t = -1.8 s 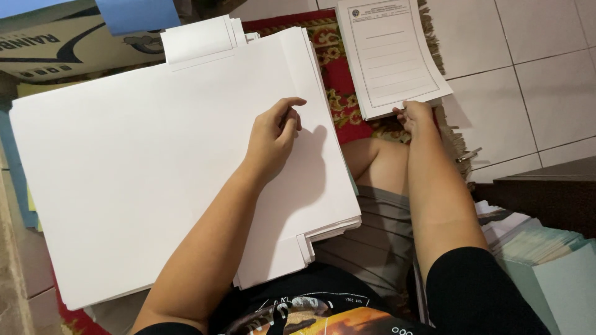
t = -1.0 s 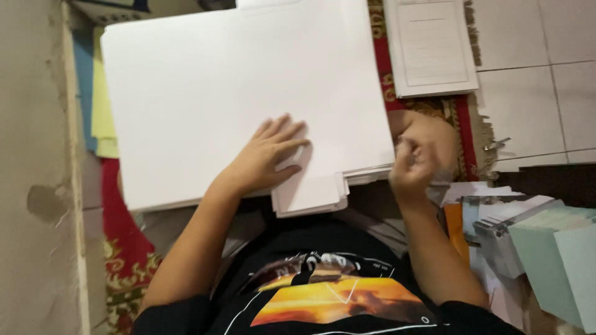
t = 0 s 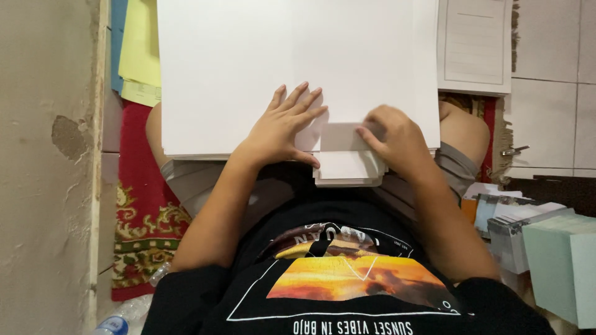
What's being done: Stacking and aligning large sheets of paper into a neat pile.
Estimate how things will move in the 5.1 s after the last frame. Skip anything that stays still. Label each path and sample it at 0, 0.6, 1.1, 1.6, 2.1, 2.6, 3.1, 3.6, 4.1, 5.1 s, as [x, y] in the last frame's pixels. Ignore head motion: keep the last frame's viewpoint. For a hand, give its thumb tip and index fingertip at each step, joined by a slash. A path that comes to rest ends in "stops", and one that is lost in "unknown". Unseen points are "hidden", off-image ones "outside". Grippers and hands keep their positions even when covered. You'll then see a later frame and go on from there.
left hand: [318, 173]/[326, 109] [326, 134]/[321, 91] [320, 121]/[315, 85] [316, 117]/[312, 84] [305, 112]/[304, 79] [302, 111]/[304, 78] [303, 111]/[303, 78] [320, 122]/[323, 96] [337, 159]/[341, 117] [333, 135]/[354, 119]
right hand: [357, 131]/[365, 125] [345, 129]/[343, 98] [339, 128]/[341, 92] [329, 131]/[330, 92] [307, 133]/[308, 95] [305, 124]/[307, 88] [305, 130]/[309, 92] [350, 129]/[358, 93] [366, 133]/[375, 100] [468, 122]/[465, 107]

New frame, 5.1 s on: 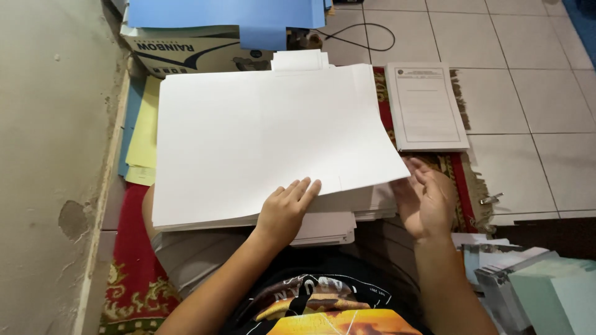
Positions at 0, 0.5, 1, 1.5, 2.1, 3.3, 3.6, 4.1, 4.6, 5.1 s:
large white folder sheet with flaps: [272, 140] [252, 142] [238, 141] [229, 142] [237, 141] [232, 137] [234, 137] [236, 137] [234, 134] [243, 136]
left hand: [304, 197]/[319, 182] [292, 203]/[298, 188] [306, 202]/[315, 181] [309, 202]/[316, 183] [324, 201]/[329, 179] [313, 204]/[322, 185] [317, 203]/[323, 183] [314, 202]/[323, 184] [312, 202]/[322, 183] [299, 209]/[319, 195]
right hand: [417, 176]/[413, 164] [367, 200]/[373, 156] [344, 218]/[347, 172] [327, 202]/[325, 179] [341, 193]/[330, 181] [320, 141]/[328, 117] [319, 102]/[327, 78] [319, 165]/[328, 138] [318, 106]/[329, 84] [382, 148]/[372, 131]

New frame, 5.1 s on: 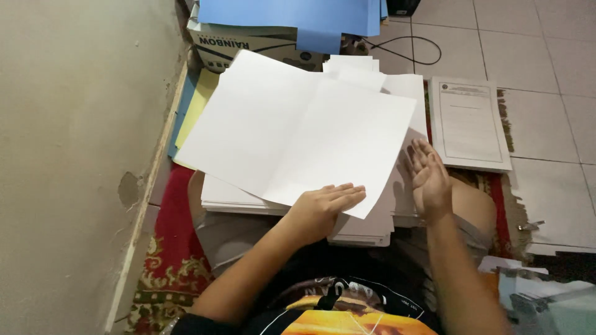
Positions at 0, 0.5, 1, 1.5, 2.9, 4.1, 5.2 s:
large white folder sheet with flaps: [300, 130] [364, 150] [339, 146] stops
left hand: [344, 205]/[367, 194] [270, 134]/[269, 136] [284, 125]/[264, 102] [311, 124]/[316, 106] [315, 122]/[307, 99] [305, 118]/[296, 99] [306, 160]/[290, 136]
right hand: [432, 157]/[421, 139] [466, 148]/[453, 148] [390, 165]/[403, 141] [316, 147]/[324, 122] [338, 94]/[355, 70] [303, 105]/[312, 80] [351, 185]/[356, 151]

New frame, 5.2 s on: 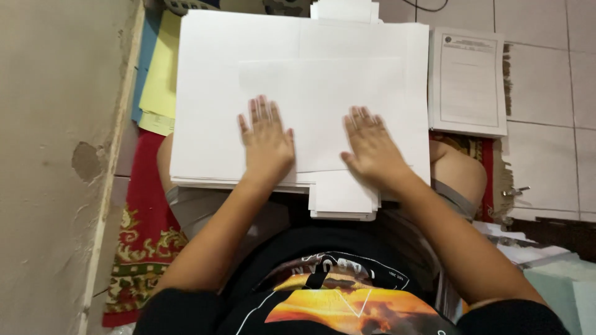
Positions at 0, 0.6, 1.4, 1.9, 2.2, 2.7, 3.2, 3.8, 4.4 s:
left hand: [290, 130]/[272, 102] [322, 137]/[318, 108] [314, 68]/[304, 45] [251, 50]/[218, 28] [250, 74]/[218, 49] [310, 143]/[300, 113] [304, 84]/[305, 55] [299, 77]/[290, 50] [292, 74]/[277, 46]
right hand: [339, 159]/[346, 120] [321, 149]/[325, 111] [314, 66]/[319, 36] [372, 42]/[402, 20] [381, 73]/[410, 51] [335, 152]/[347, 120] [308, 85]/[307, 58] [380, 106]/[394, 80] [371, 74]/[398, 49]

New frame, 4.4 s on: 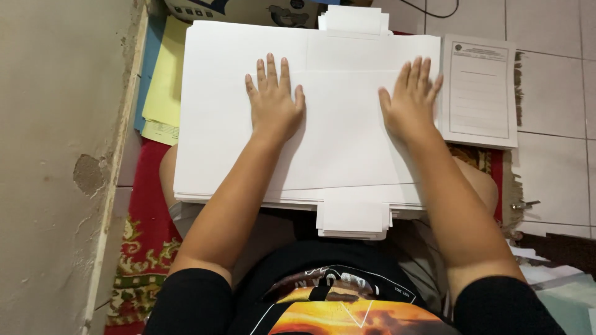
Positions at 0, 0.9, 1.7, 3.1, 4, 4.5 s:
left hand: [299, 87]/[283, 58] [284, 82]/[272, 56] [284, 83]/[274, 56] [279, 130]/[265, 101] [271, 88]/[251, 58] [314, 50]/[296, 22]
right hand: [381, 88]/[409, 61] [389, 123]/[406, 93] [296, 107]/[294, 74] [378, 100]/[404, 77] [381, 110]/[407, 80] [326, 54]/[341, 21]

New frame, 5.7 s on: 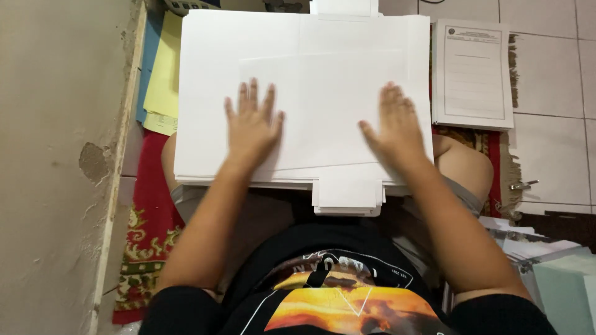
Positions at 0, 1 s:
left hand: [282, 114]/[273, 87] [268, 86]/[258, 59]
right hand: [359, 128]/[382, 93] [388, 115]/[409, 86]

